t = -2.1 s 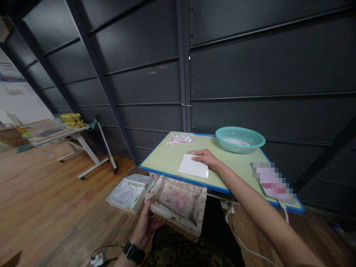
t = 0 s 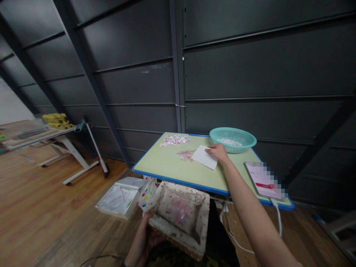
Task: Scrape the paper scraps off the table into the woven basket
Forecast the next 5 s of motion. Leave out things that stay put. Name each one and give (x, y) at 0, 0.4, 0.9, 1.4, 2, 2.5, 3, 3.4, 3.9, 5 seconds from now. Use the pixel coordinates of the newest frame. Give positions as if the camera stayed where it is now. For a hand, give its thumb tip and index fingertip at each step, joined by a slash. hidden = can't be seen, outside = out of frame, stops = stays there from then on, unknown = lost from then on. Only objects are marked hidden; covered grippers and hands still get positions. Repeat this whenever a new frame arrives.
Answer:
fabric-lined woven basket: (180, 215) (179, 210) (181, 211) (179, 209) (176, 206) (175, 206) (174, 206) (173, 206) (174, 207) hidden
white plastic scraper: (205, 157) (200, 159) (194, 159) (197, 162) (187, 174) (195, 160) (192, 161) (194, 163) (186, 172) (189, 156)
left hand: (156, 211)/(157, 210) (157, 208)/(158, 207) (157, 208)/(158, 208) (155, 206)/(157, 206) (153, 202)/(155, 202) unknown
right hand: (207, 151)/(205, 150) (202, 153)/(201, 152) (196, 152)/(195, 152) (196, 155)/(195, 155) (187, 166)/(184, 165) (197, 152)/(197, 153) (191, 155)/(191, 154) (192, 155)/(192, 155) (185, 164)/(184, 164) (193, 151)/(191, 152)

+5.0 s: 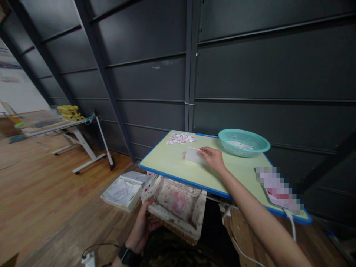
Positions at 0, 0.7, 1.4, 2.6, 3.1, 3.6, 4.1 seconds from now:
white plastic scraper: (196, 156) (192, 156) (193, 157) (189, 163) (185, 170) (204, 152) (196, 155)
right hand: (200, 151)/(198, 152) (196, 153)/(194, 152) (197, 153)/(195, 152) (191, 158)/(190, 157) (187, 165)/(187, 164) (208, 146)/(206, 147) (199, 152)/(196, 152)

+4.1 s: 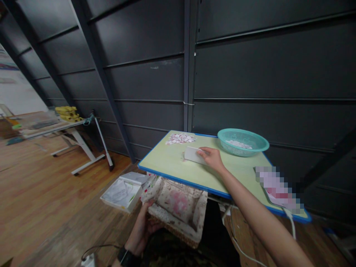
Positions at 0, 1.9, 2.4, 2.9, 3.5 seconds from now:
white plastic scraper: (195, 155) (200, 157) (195, 163) (193, 171) (190, 170)
right hand: (198, 152)/(195, 152) (201, 151)/(199, 151) (197, 156)/(197, 158) (194, 164)/(197, 165) (191, 164)/(190, 165)

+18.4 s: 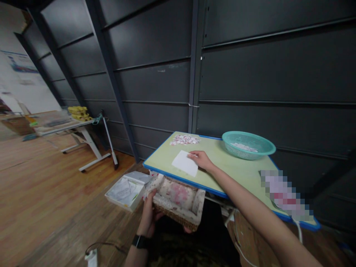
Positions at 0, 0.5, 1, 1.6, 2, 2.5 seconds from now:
white plastic scraper: (185, 163) (184, 166) (203, 147) (215, 149) (212, 152) (219, 155)
right hand: (188, 155)/(187, 158) (186, 159)/(186, 160) (209, 141)/(208, 142) (220, 142)/(219, 144) (217, 144)/(216, 145) (221, 146)/(220, 147)

